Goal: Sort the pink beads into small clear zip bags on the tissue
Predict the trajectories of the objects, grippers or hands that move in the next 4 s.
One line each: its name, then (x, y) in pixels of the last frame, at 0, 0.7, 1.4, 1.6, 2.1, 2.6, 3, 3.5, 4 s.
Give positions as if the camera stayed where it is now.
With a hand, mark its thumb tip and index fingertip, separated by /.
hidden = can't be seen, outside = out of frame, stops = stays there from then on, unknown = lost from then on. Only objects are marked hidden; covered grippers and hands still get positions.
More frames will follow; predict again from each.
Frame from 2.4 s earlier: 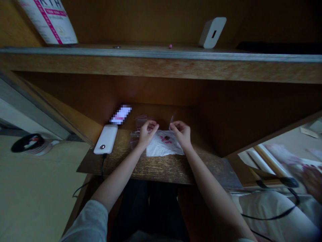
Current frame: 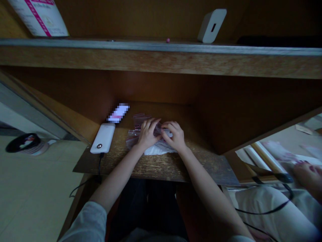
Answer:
small clear zip bag: (158, 130) (159, 125) (161, 123) (162, 122) (163, 125) (167, 123) (167, 123) (167, 124) (163, 123)
left hand: (162, 133)/(161, 119) (159, 130)/(155, 116) (157, 129)/(157, 117) (157, 129)/(156, 117) (161, 130)/(156, 123) (163, 134)/(163, 121) (165, 136)/(163, 119) (165, 136)/(163, 120) (167, 127)/(168, 126)
right hand: (162, 131)/(160, 129) (164, 125)/(160, 126) (168, 121)/(168, 127) (170, 121)/(166, 123) (172, 121)/(168, 122) (173, 121)/(170, 122) (173, 121)/(171, 122) (172, 120)/(170, 122) (172, 120)/(171, 126)

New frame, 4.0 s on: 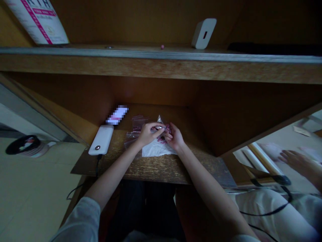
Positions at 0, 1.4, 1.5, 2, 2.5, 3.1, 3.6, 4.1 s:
small clear zip bag: (160, 125) (147, 124) stops
left hand: (163, 129)/(165, 127) (141, 155)/(131, 139) (141, 156)/(132, 140) (140, 155)/(134, 143) (140, 155)/(134, 143) (140, 156)/(135, 144) (132, 155)/(131, 150) (135, 143)/(132, 134)
right hand: (169, 122)/(168, 127) (155, 134)/(160, 139) (156, 135)/(160, 139) (156, 136)/(160, 139) (156, 134)/(159, 138) (163, 124)/(160, 129) stops

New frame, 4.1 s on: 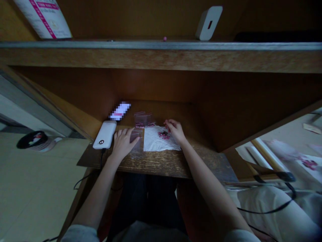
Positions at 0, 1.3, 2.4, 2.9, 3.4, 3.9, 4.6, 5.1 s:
small clear zip bag: (135, 138) (136, 143) (137, 135) (136, 125) (138, 118) (141, 115) (155, 127) (165, 122)
left hand: (138, 138)/(134, 130) (140, 140)/(137, 141) (142, 134)/(142, 129) (145, 123)/(138, 118) (138, 114)/(139, 114) (142, 111)/(143, 112) (152, 121)/(153, 122) (148, 134)/(147, 132)
right hand: (166, 120)/(164, 125) (165, 121)/(163, 126) (163, 121)/(162, 127) (165, 120)/(163, 126) (165, 120)/(163, 125) (158, 128)/(157, 126) (158, 125)/(157, 131) (169, 118)/(167, 124)

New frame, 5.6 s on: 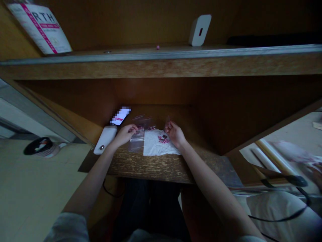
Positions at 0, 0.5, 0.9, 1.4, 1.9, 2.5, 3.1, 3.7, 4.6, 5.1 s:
small clear zip bag: (167, 125) (168, 125) (164, 126) (162, 126) (157, 128) (157, 131) (159, 131) (155, 126) (157, 127) (157, 129)
left hand: (136, 131)/(138, 131) (149, 124)/(149, 122) (160, 124)/(159, 126) (164, 129)/(165, 129) (159, 125)/(161, 126) (160, 126)/(158, 130) (160, 127)/(161, 130) (160, 132)/(156, 118) (161, 130)/(158, 118) (157, 131)/(159, 119)
right hand: (170, 121)/(169, 125) (170, 121)/(170, 125) (165, 124)/(164, 127) (163, 126)/(161, 126) (160, 128)/(158, 124) (160, 128)/(157, 129) (160, 127)/(160, 129) (162, 126)/(161, 127) (161, 127)/(161, 124) (155, 131)/(155, 126)

